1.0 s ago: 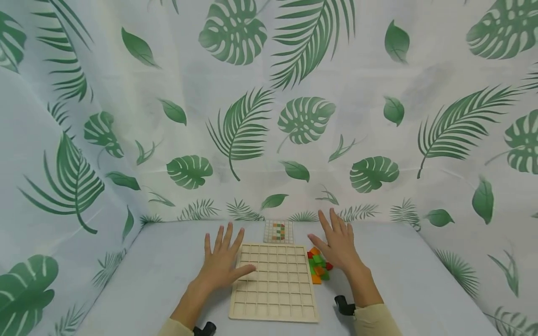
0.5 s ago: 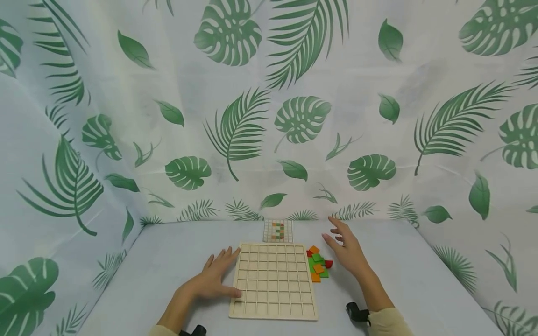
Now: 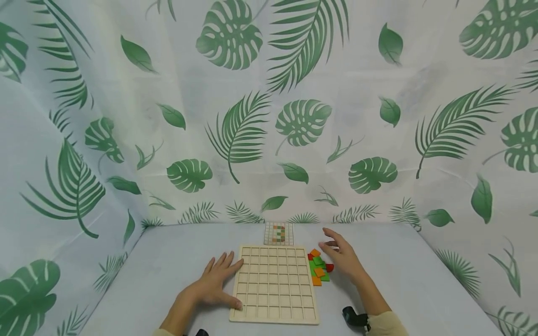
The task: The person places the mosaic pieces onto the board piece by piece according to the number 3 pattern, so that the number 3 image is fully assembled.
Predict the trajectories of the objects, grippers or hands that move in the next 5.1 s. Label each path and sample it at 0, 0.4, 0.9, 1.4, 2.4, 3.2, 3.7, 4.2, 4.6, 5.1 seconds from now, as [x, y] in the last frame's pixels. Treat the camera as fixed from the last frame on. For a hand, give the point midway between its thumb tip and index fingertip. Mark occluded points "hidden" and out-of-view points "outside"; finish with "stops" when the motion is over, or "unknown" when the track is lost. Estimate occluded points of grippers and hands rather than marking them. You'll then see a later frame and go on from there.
orange square mosaic tile: [315, 253] [315, 253] [316, 252] [316, 251] [316, 249] [328, 236] [319, 231] [303, 229] [295, 227] [280, 236]
right hand: [329, 235] [329, 240] [324, 245] [322, 250] [321, 247] [335, 234] [327, 229] [310, 227] [301, 227] [289, 234]

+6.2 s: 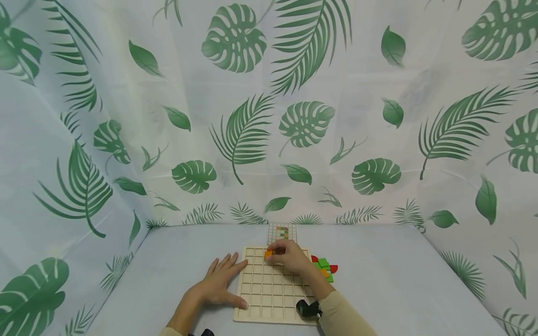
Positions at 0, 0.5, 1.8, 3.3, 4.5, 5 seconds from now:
right hand: [276, 254] [275, 257] [275, 257] [308, 235] [327, 241] [330, 244]

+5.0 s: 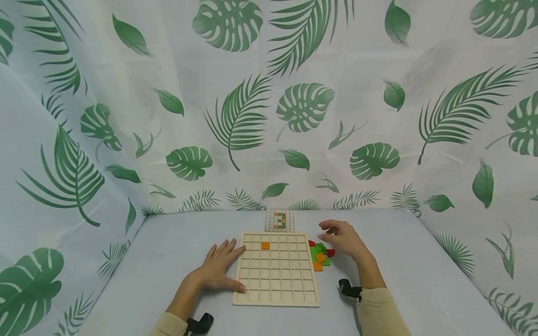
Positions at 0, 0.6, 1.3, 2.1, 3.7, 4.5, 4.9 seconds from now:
green square mosaic tile: [320, 247] [320, 247] [320, 247] [321, 247] [308, 224] [296, 224] [288, 226]
right hand: [327, 230] [327, 237] [326, 243] [327, 247] [315, 224] [302, 224] [295, 227]

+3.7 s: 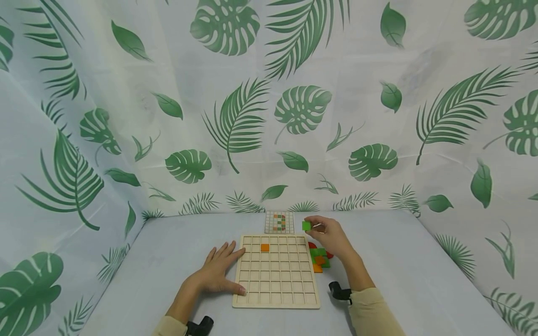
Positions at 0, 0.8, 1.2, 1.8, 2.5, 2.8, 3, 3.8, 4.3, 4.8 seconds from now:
green square mosaic tile: [307, 226] [295, 226] [287, 228] [278, 236] [277, 245] stops
right hand: [314, 226] [302, 226] [295, 228] [286, 235] [285, 244] [284, 246] [284, 246] [283, 245] stops

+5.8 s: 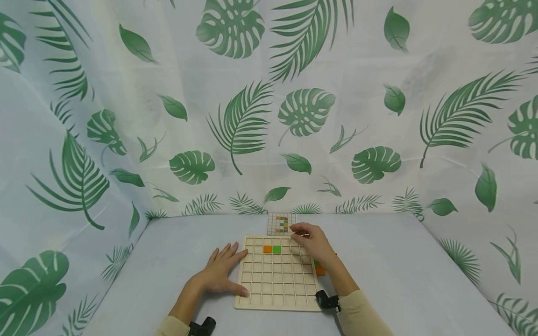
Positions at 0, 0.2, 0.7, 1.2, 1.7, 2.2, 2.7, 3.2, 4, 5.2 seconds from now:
red rounded mosaic tile: [315, 248] [315, 248] [315, 248] [315, 248] [315, 248] [314, 247] [314, 245] [314, 245] [314, 245] [303, 235]
right hand: [299, 231] [307, 229] [313, 228] [319, 232] [320, 238] [319, 242] [319, 243] [318, 243] [320, 245] [311, 231]

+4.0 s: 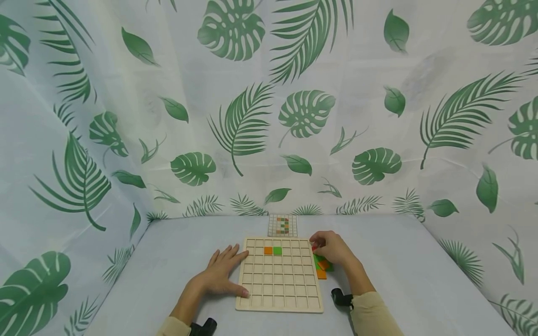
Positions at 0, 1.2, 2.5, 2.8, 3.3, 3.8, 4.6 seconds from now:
red rounded mosaic tile: [315, 246] [304, 236] [288, 247] stops
right hand: [321, 246] [311, 232] [296, 243] [294, 245] stops

